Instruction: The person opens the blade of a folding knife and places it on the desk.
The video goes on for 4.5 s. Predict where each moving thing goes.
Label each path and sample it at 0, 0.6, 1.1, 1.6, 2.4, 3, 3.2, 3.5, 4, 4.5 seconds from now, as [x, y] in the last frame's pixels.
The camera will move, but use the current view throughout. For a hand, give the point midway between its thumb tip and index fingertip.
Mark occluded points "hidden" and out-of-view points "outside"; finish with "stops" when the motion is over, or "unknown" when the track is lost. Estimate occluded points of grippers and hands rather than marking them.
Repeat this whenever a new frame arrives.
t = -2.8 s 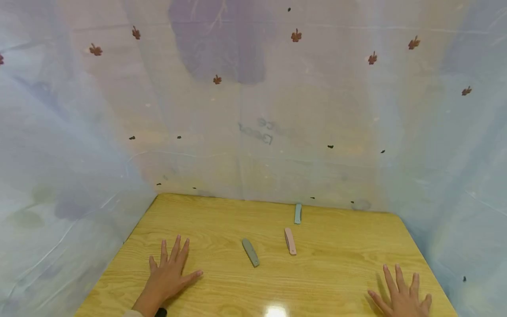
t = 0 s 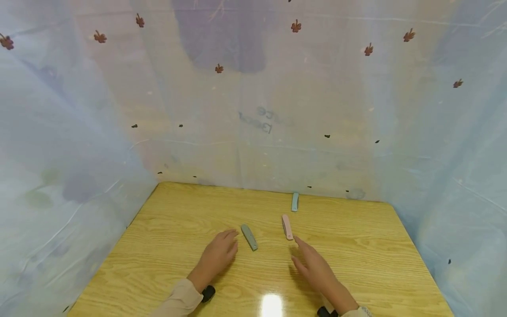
gray-green folding knife: [250, 237] [250, 237] [250, 237] [251, 237] [252, 239] [250, 242] [249, 243] [250, 243] [254, 238] [263, 237]
left hand: [234, 239] [238, 231] [237, 232] [241, 233] [246, 234] [246, 237] [245, 238] [246, 239] [250, 234] [259, 233]
right hand: [290, 248] [269, 237] [257, 233] [251, 233] [252, 236] [249, 239] [248, 240] [249, 240] [255, 230] [263, 229]

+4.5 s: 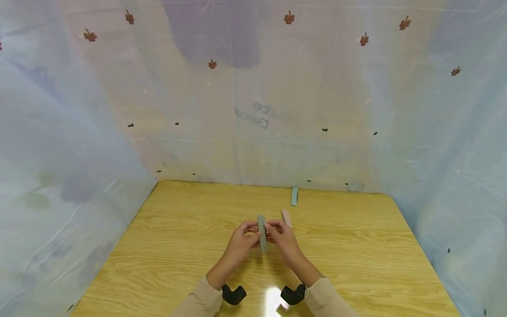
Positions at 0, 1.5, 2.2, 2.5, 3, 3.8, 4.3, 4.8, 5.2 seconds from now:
gray-green folding knife: [262, 233] [271, 245] [271, 250] [270, 250] [267, 248] [261, 244] [261, 237] [259, 233] [261, 230]
left hand: [258, 230] [266, 240] [266, 243] [265, 244] [260, 241] [251, 238] [246, 235] [241, 233] [242, 231]
right hand: [262, 225] [274, 238] [275, 244] [275, 245] [280, 244] [284, 243] [285, 237] [281, 237] [281, 236]

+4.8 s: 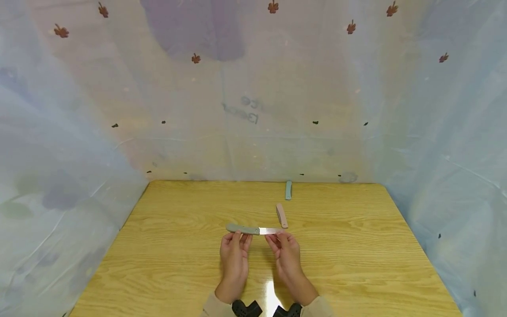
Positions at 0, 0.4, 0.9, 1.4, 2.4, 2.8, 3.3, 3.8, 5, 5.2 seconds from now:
gray-green folding knife: [252, 231] [254, 228] [252, 230] [249, 230] [243, 228] stops
left hand: [234, 232] [235, 230] [234, 232] [230, 232] [221, 231] [222, 233] [222, 233] [225, 231] [273, 211] [275, 214]
right hand: [274, 234] [274, 233] [273, 234] [268, 232] [260, 232] [259, 232] [258, 232] [262, 235] [287, 209] [285, 210]

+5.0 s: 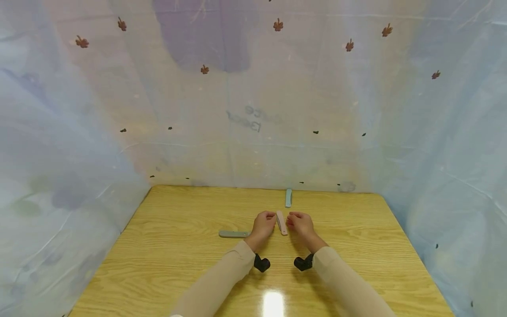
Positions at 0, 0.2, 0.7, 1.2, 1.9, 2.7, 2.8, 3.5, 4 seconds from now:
pink folding knife: [282, 223] [282, 223] [281, 224] [279, 225] [278, 224] [279, 227] [279, 229] [274, 242] [270, 249]
left hand: [273, 216] [275, 220] [275, 221] [276, 222] [275, 222] [275, 223] [275, 225] [269, 238] [266, 243]
right hand: [287, 215] [286, 216] [284, 216] [280, 220] [280, 221] [279, 221] [279, 222] [273, 238] [270, 244]

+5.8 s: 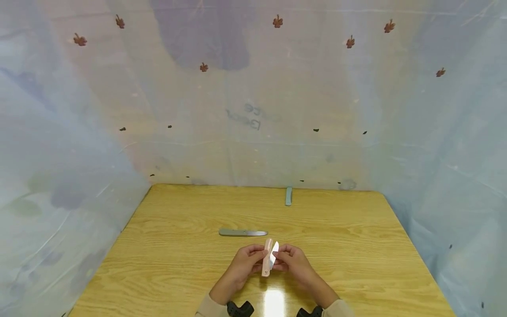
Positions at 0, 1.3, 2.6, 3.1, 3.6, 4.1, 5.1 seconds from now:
pink folding knife: hidden [259, 249] [256, 247] [254, 246] [254, 246] [252, 246] [244, 244]

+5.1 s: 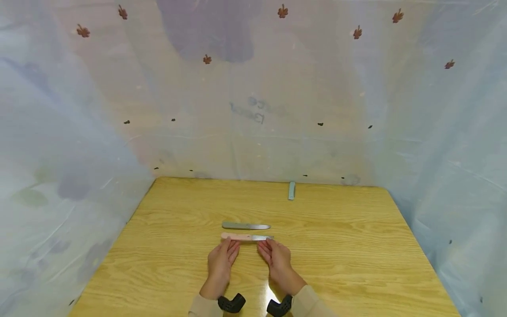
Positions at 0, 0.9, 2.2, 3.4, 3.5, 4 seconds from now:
left hand: [226, 239] [223, 240] [223, 228] [267, 197] [269, 195] [279, 191]
right hand: [263, 240] [261, 242] [275, 235] [304, 200] [304, 198] [308, 193]

